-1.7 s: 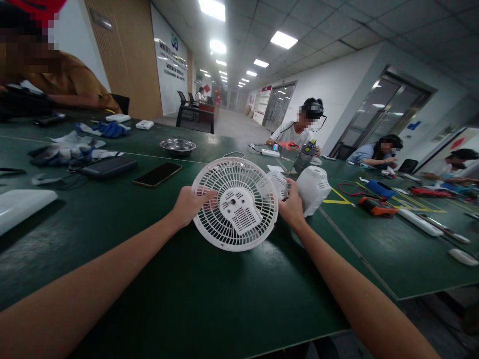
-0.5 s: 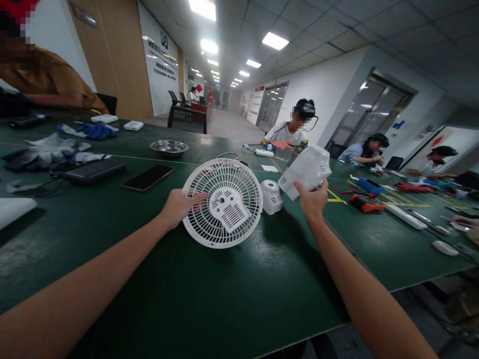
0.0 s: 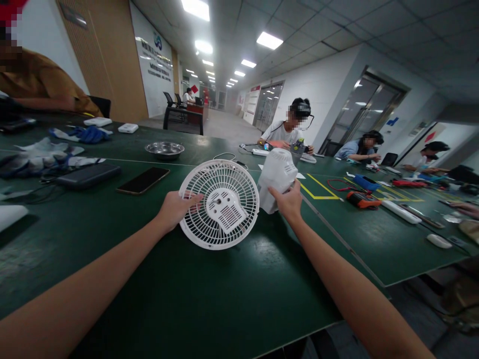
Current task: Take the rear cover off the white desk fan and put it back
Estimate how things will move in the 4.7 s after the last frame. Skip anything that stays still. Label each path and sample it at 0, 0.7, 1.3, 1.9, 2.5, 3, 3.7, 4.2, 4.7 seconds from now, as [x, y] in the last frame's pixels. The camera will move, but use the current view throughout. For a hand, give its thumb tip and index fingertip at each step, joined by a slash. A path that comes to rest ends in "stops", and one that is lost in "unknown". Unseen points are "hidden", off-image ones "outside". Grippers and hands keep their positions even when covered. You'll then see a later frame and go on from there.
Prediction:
white round fan grille with motor: [219, 204] [215, 205] [217, 204] [219, 204] [219, 198] [218, 214] stops
small white dome motor cover: hidden hidden [278, 173] [252, 188] [257, 186] [257, 186] [254, 190] [268, 183] [269, 183]
large white plastic fan housing: [277, 179] [305, 181] [303, 186] stops
left hand: [204, 197]/[201, 196] [202, 198]/[199, 198] [203, 197]/[200, 197] [203, 195]/[200, 196] [198, 185]/[199, 188] [194, 188]/[206, 193] [201, 195]/[209, 194] stops
right hand: [270, 187]/[291, 176] [308, 182]/[323, 175] [277, 187]/[291, 178] [254, 197]/[264, 186] unknown

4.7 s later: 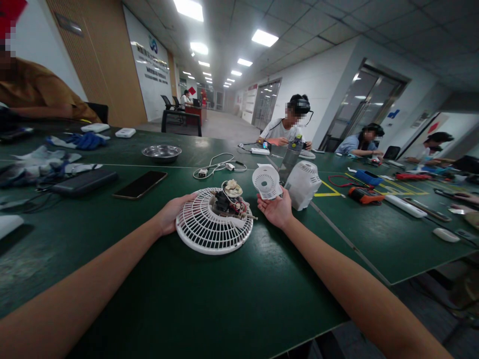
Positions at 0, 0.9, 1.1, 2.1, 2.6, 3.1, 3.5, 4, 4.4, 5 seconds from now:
white round fan grille with motor: [215, 219] [219, 224] [220, 224] [220, 237] [220, 236] [225, 218] stops
small white dome motor cover: [267, 182] [232, 192] [234, 198] [235, 206] [235, 205] [231, 205] [231, 208] [236, 206] [239, 196] [241, 196]
left hand: [200, 198]/[208, 196] [205, 197]/[207, 196] [208, 199]/[211, 189] [227, 222]/[226, 201] [224, 220]/[225, 201] [229, 230]/[228, 179] [229, 229]/[230, 184] [235, 226]/[232, 184] [229, 217]/[227, 183] [193, 190]/[184, 170]
right hand: [279, 186]/[266, 187] [241, 210]/[250, 180] [243, 214]/[247, 181] [241, 224]/[243, 180] [240, 225]/[244, 181] [245, 229]/[240, 189] [248, 228]/[238, 191] [238, 230]/[244, 186] [245, 217]/[255, 177] [245, 217]/[255, 179]

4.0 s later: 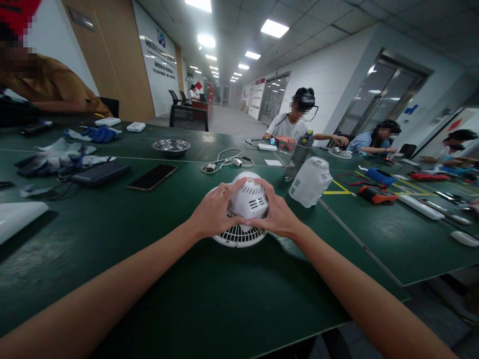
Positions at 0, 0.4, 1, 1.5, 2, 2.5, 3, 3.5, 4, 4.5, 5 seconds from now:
small white dome motor cover: [249, 199] [251, 191] stops
black smartphone: [152, 177] [152, 177] [152, 177] [159, 179] [186, 169] [193, 175] [192, 175] [188, 178] stops
left hand: [245, 220]/[243, 178] [238, 211]/[237, 177] [203, 183]/[195, 164] [168, 192]/[146, 183] [189, 177]/[191, 170] [200, 190]/[199, 170] [198, 185]/[196, 168] [181, 169]/[197, 171] [180, 169]/[194, 171] [183, 174]/[194, 172] [192, 183]/[193, 174]
right hand: [248, 224]/[254, 180] [254, 212]/[265, 172] stops

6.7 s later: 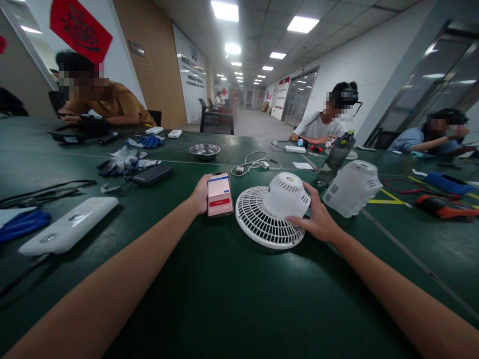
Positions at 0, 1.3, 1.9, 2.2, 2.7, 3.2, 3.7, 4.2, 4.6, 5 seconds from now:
black smartphone: [219, 194] [221, 196] [219, 197] [219, 198] [222, 198] [216, 195] [216, 194] [216, 194] [191, 183] [179, 186]
left hand: [215, 176]/[225, 180] [215, 175]/[226, 182] [213, 176]/[219, 183] [212, 175]/[210, 182] [238, 197]/[219, 178] [221, 202]/[217, 176] [222, 200]/[216, 176] [222, 200]/[217, 178] [201, 187]/[189, 170] [240, 186]/[248, 187]

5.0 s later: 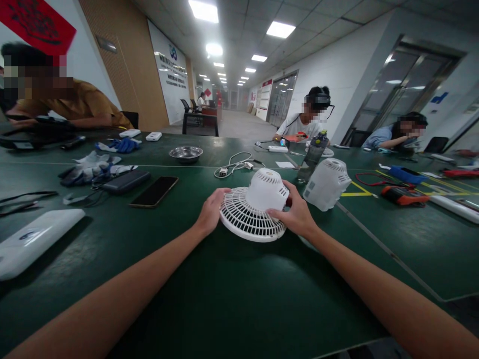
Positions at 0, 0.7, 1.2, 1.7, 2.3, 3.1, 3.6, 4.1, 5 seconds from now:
white round fan grille with motor: [252, 213] [247, 197] [246, 196] [242, 214] [247, 221] [247, 222] [259, 190] [245, 206] [234, 198]
small white dome motor cover: [267, 191] [260, 199] [261, 197] [270, 191] [262, 198] [263, 200] [277, 190] [284, 191] [293, 194]
left hand: [221, 187]/[229, 188] [227, 192]/[223, 190] [227, 191]/[224, 190] [222, 189]/[231, 188] [232, 199]/[234, 199] [232, 199]/[234, 199] [227, 188]/[222, 181] [228, 197]/[226, 195] [220, 196]/[218, 193]
right hand: [270, 210]/[281, 180] [270, 199]/[254, 205] [269, 204]/[256, 209] [271, 213]/[273, 190] [267, 214]/[271, 191] [267, 223]/[268, 186] [277, 197]/[261, 199] unknown

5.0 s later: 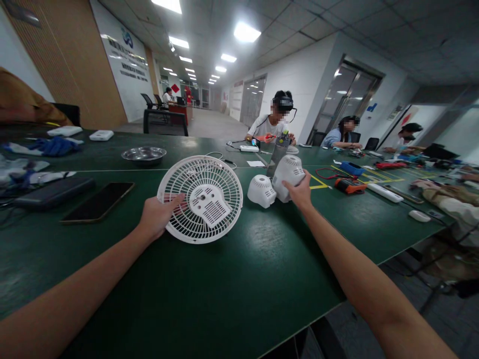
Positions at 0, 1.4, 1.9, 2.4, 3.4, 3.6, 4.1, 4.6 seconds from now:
white round fan grille with motor: [201, 199] [206, 198] [207, 197] [207, 196] [215, 186] [212, 203] [205, 215] [203, 216]
small white dome motor cover: [262, 190] hidden hidden [254, 176] hidden hidden [236, 184] [243, 181]
left hand: [185, 198]/[183, 196] [184, 194]/[184, 194] [185, 193]/[184, 195] [185, 192]/[183, 194] [166, 181]/[179, 189] [156, 178]/[184, 193] [183, 197]/[190, 196] [183, 196]/[189, 196]
right hand: [286, 181]/[302, 170] [289, 179]/[307, 170] [294, 173]/[310, 163] [251, 187]/[263, 178] [236, 191]/[227, 188] [233, 200]/[237, 183] [234, 197]/[237, 178] [252, 182]/[251, 177]

